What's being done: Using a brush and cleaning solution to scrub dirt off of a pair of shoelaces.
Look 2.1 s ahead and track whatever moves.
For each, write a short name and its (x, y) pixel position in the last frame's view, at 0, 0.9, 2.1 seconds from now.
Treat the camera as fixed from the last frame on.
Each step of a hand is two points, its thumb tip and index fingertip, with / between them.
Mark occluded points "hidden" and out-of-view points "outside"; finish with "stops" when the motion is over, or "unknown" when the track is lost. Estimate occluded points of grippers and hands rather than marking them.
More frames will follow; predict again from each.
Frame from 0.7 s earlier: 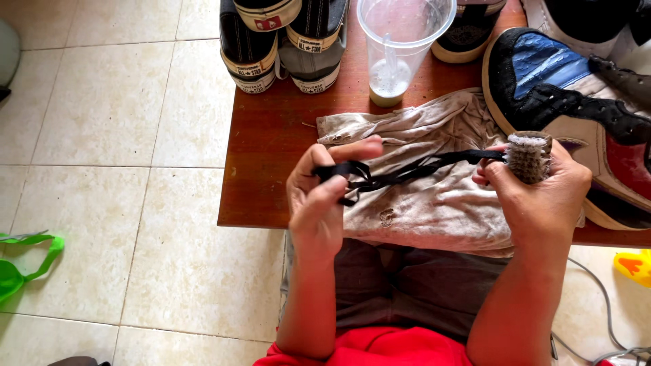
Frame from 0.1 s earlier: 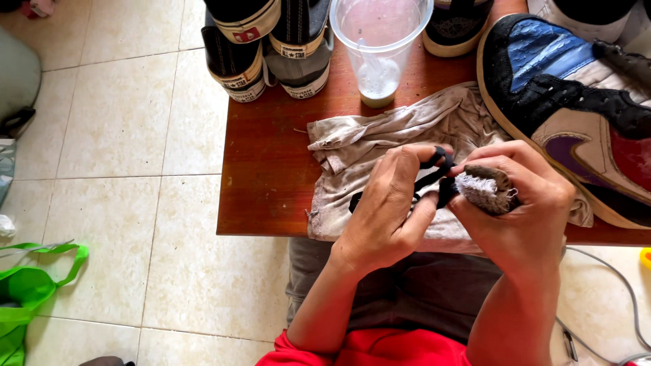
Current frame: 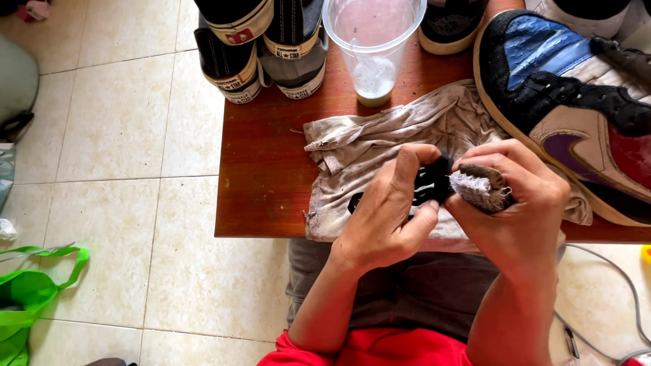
black shoelaces: (425, 185) (428, 169) (411, 167)
small scrub brush with white bristles: (480, 188) (478, 166) (471, 129)
left hand: (432, 205)/(437, 161) (422, 186)/(423, 140) (373, 196)/(393, 161)
right hand: (459, 188)/(456, 173) (429, 173)/(457, 156) (453, 151)/(464, 125)

